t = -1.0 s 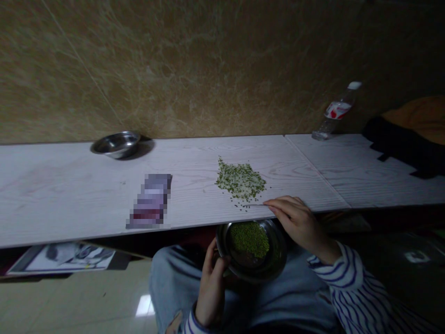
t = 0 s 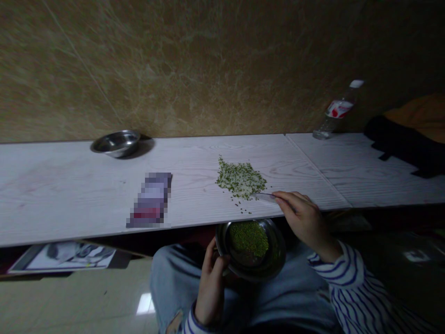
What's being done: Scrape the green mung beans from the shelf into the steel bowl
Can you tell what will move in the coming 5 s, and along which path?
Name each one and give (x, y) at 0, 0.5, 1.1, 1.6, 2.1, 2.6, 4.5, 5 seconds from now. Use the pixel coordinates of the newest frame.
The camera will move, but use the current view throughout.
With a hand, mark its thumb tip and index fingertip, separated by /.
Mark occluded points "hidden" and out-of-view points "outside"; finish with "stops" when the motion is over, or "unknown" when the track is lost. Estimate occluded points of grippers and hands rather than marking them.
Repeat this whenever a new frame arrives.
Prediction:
clear plastic scraper: (266, 197) (269, 198) (271, 203) (264, 202) (259, 202) (256, 204) (246, 204) (243, 208)
right hand: (278, 199)/(270, 195) (281, 201)/(273, 198) (284, 206)/(276, 203) (277, 206)/(268, 202) (272, 204)/(263, 200) (268, 207)/(260, 202) (260, 205)/(253, 202) (256, 210)/(247, 205)

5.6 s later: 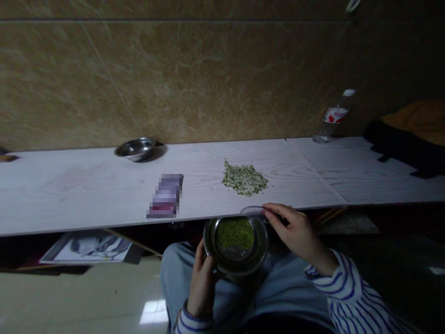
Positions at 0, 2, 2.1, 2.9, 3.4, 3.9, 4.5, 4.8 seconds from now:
steel bowl with green mung beans: (236, 244) (256, 234) (257, 235) (257, 238) (261, 239) (263, 238) stops
clear plastic scraper: (254, 212) (253, 156) (253, 157) (268, 165) (274, 172) (271, 177) (273, 176) (274, 172)
left hand: (217, 249)/(210, 235) (237, 234)/(230, 224) (238, 236)/(230, 224) (231, 237)/(231, 222) (234, 240)/(229, 224) (238, 238)/(232, 224) stops
right hand: (267, 213)/(260, 208) (260, 162)/(256, 151) (262, 161)/(258, 152) (276, 168)/(274, 162) (280, 174)/(278, 170) (278, 179)/(276, 175) (280, 178)/(279, 174) (281, 174)/(279, 169)

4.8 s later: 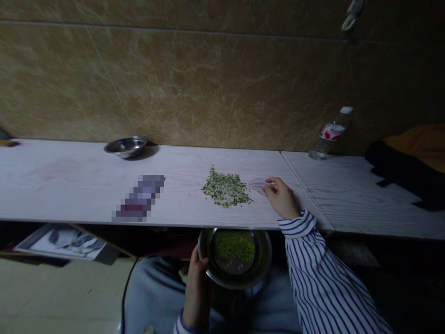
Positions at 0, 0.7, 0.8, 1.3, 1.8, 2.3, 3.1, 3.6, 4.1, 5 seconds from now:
clear plastic scraper: (259, 185) (253, 193) (252, 192) (249, 194) (248, 196) (247, 199) (253, 202) stops
right hand: (265, 187)/(264, 182) (259, 194)/(257, 189) (258, 193)/(257, 189) (254, 196)/(253, 191) (253, 198)/(252, 193) (252, 201)/(250, 196) (259, 202)/(258, 196) stops

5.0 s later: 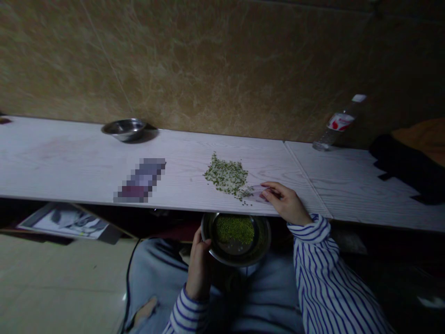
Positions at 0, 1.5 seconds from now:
clear plastic scraper: (255, 192) (247, 197)
right hand: (263, 192)/(259, 186) (255, 198)/(252, 191)

